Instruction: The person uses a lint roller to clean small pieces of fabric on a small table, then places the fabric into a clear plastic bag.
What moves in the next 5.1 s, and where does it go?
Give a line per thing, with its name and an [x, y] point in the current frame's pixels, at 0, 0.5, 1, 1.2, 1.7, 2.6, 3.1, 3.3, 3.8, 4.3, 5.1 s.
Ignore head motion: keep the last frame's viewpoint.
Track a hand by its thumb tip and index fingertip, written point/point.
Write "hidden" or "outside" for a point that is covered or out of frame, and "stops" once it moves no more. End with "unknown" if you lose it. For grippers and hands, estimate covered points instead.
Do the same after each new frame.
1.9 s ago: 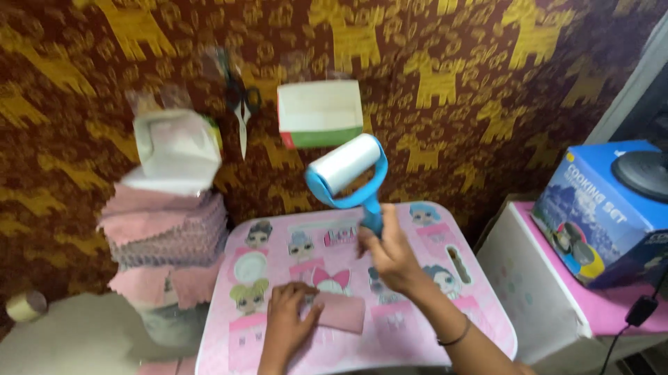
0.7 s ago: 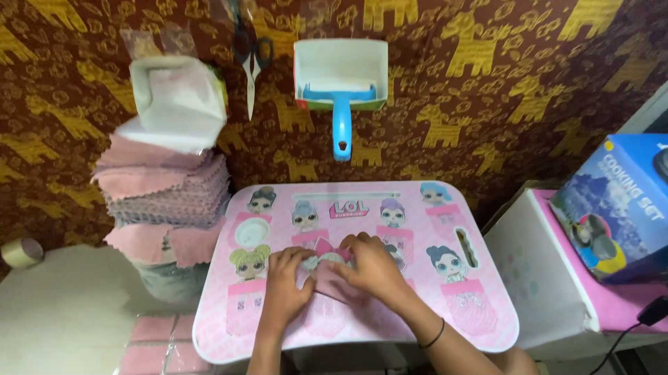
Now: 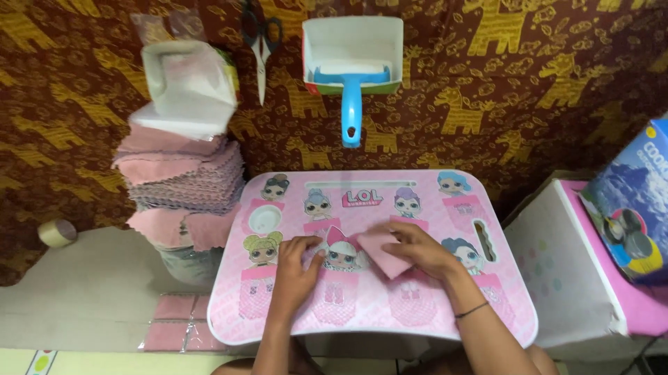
folded pink cloth: [385, 252] [395, 242] [398, 243] [397, 244] [394, 241] [402, 247] [403, 254] [400, 241] [402, 215] [400, 217] [387, 250]
clear plastic bag: hidden hidden [195, 115] [196, 115] [195, 106] [367, 247] [374, 267] [362, 261] [361, 264] [366, 264] [349, 269]
left hand: [323, 254]/[320, 243] [269, 198]/[268, 192] [177, 116]/[187, 109] [175, 103]/[179, 105] [186, 104]/[189, 102] [338, 248]/[341, 248] [372, 249]/[370, 228] [362, 244]/[357, 246] [355, 237]/[348, 250] [360, 239]/[350, 252] [360, 246]/[355, 246]
right hand: [386, 249]/[371, 229] [400, 243]/[380, 227] [400, 240]/[380, 227] [399, 241]/[379, 228] [396, 238]/[376, 226] [394, 234]/[389, 230] [386, 245]/[389, 240] [392, 226]/[387, 223] [398, 219]/[412, 183] [392, 221]/[407, 192] [385, 228]/[377, 222]

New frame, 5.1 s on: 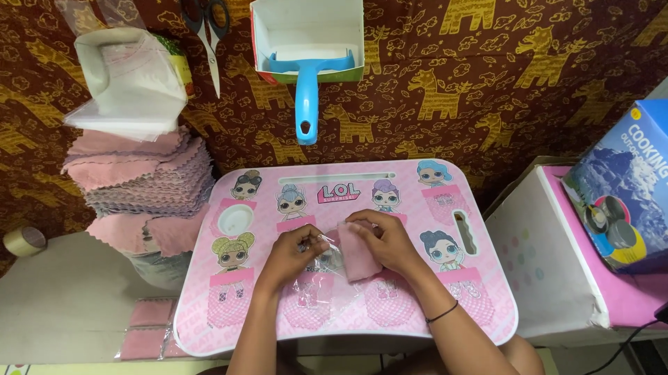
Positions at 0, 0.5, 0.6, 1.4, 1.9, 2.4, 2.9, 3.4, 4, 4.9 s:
folded pink cloth: [358, 251] [355, 261] [351, 261] [338, 242] [334, 253] [329, 267] [326, 267] [332, 257] [337, 248] [336, 244]
clear plastic bag: [318, 272] [325, 281] [324, 281] [329, 268] [331, 265] [329, 265] [329, 253] [332, 248] [336, 244] [336, 242]
left hand: [329, 248]/[325, 247] [332, 259]/[328, 246] [332, 262]/[326, 245] [326, 251]/[319, 231] [325, 248]/[315, 228] [324, 249]/[313, 229] [320, 241]/[303, 231] [311, 229]/[312, 220] [303, 229]/[314, 217] [315, 236]/[317, 212]
right hand: [355, 227]/[347, 221] [348, 245]/[341, 221] [344, 249]/[337, 220] [343, 239]/[341, 221] [340, 248]/[334, 229] [340, 253]/[332, 226] [349, 230]/[361, 192] [351, 230]/[348, 222] [365, 238]/[348, 235] [347, 241]/[345, 206]

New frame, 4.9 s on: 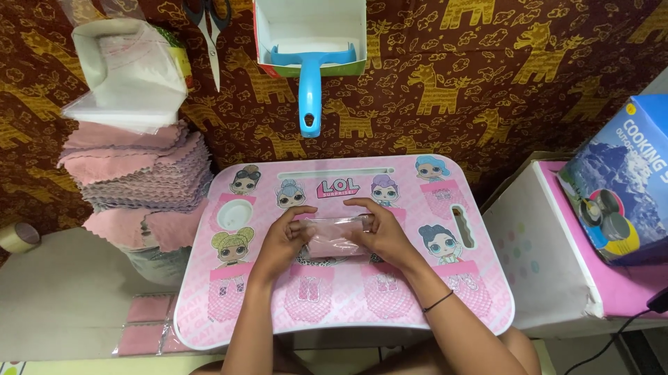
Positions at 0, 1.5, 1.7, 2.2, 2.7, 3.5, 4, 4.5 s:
folded pink cloth: [336, 239] [339, 241] [329, 237] [182, 257] [79, 302] [132, 305] stops
clear plastic bag: [336, 236] [339, 241] [329, 237] [182, 257] [79, 302] [132, 305] stops
left hand: [315, 231]/[317, 207] [325, 232]/[321, 215] [313, 232]/[309, 213] [169, 257]/[158, 241] [75, 310]/[61, 309] [126, 313]/[104, 318] [146, 305]/[138, 292] [142, 305]/[133, 291]
right hand: [347, 236]/[345, 201] [349, 234]/[346, 188] [350, 229]/[351, 189] [352, 232]/[340, 204] [360, 222]/[345, 207] [393, 219]/[379, 207] [387, 217]/[373, 208] [379, 218]/[365, 208]

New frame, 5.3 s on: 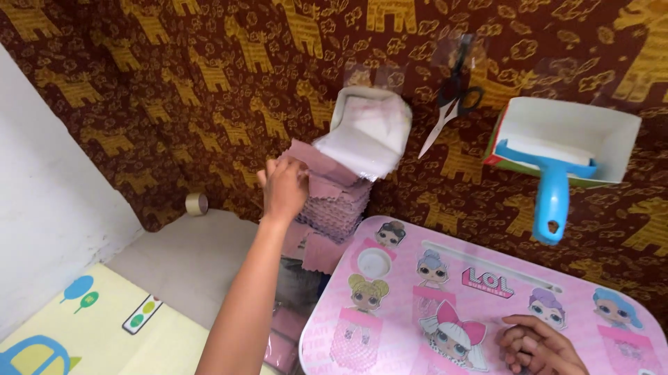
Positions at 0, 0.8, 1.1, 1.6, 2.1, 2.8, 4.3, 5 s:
blue lint roller: [551, 179] [551, 179] [551, 179] [551, 179] [551, 179] [551, 179] [550, 174] [533, 354]
pink cloth with zigzag edges: [318, 164] [321, 163] [319, 159] [355, 215] outside outside outside outside
left hand: [305, 173]/[305, 170] [314, 178]/[315, 172] [324, 178]/[326, 163] [354, 255]/[372, 237] [466, 372]/outside [449, 334]/[483, 324] [428, 307]/[430, 293] [429, 306]/[435, 301]
right hand: [527, 338]/[506, 321] [527, 343]/[504, 321] [527, 346]/[503, 324] [529, 351]/[506, 327] [568, 355]/[539, 328] [560, 353]/[539, 341] [620, 204]/[568, 212] [586, 356]/outside

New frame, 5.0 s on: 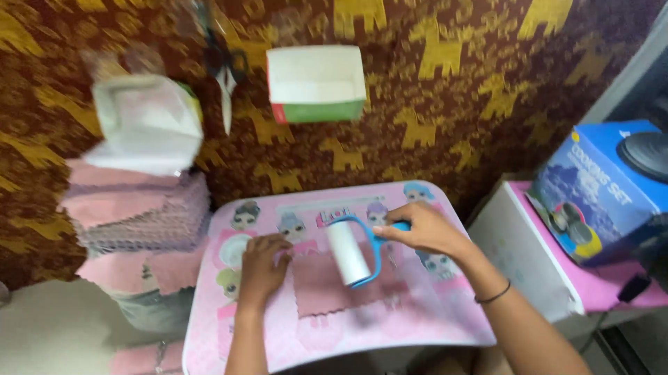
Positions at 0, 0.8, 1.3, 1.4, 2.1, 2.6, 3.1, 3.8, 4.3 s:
blue lint roller: [364, 247] [367, 258] [316, 273] [328, 268] [395, 249] [386, 276] [313, 302] [406, 278] [382, 280]
left hand: [289, 256]/[293, 250] [280, 255]/[291, 247] [275, 252]/[288, 247] [287, 257]/[290, 249] [296, 260]/[292, 254] stops
right hand: [378, 228]/[396, 239] [372, 243]/[395, 252] [323, 261]/[345, 269] [335, 255]/[353, 264] [408, 236]/[427, 251] [405, 265]/[418, 273] [331, 293]/[348, 302] [426, 268]/[438, 277] [397, 269]/[412, 276]

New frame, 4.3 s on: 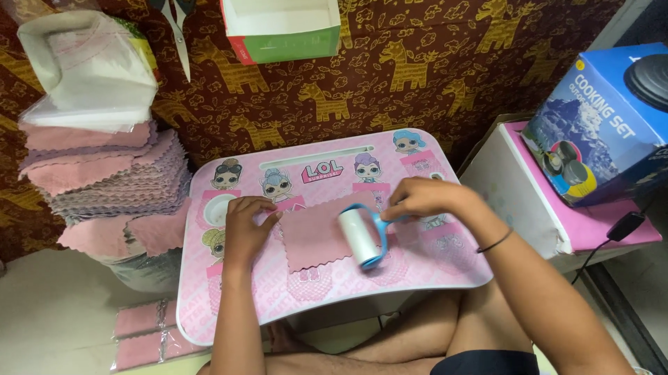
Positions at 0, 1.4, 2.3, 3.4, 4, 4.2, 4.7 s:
blue lint roller: [373, 232] [405, 230] [369, 201] [335, 208] [363, 262] [357, 261] [304, 242]
left hand: [280, 216]/[277, 211] [282, 217]/[278, 214] [287, 218]/[281, 214] [286, 227]/[284, 216] [282, 231]/[284, 216] [281, 236]/[285, 219] [256, 213]/[265, 205]
right hand: [387, 220]/[403, 226] [424, 263]/[421, 224] [383, 242]/[382, 206] [353, 240]/[343, 206] [384, 302]/[381, 259] [376, 294]/[372, 254] [320, 278]/[316, 249]

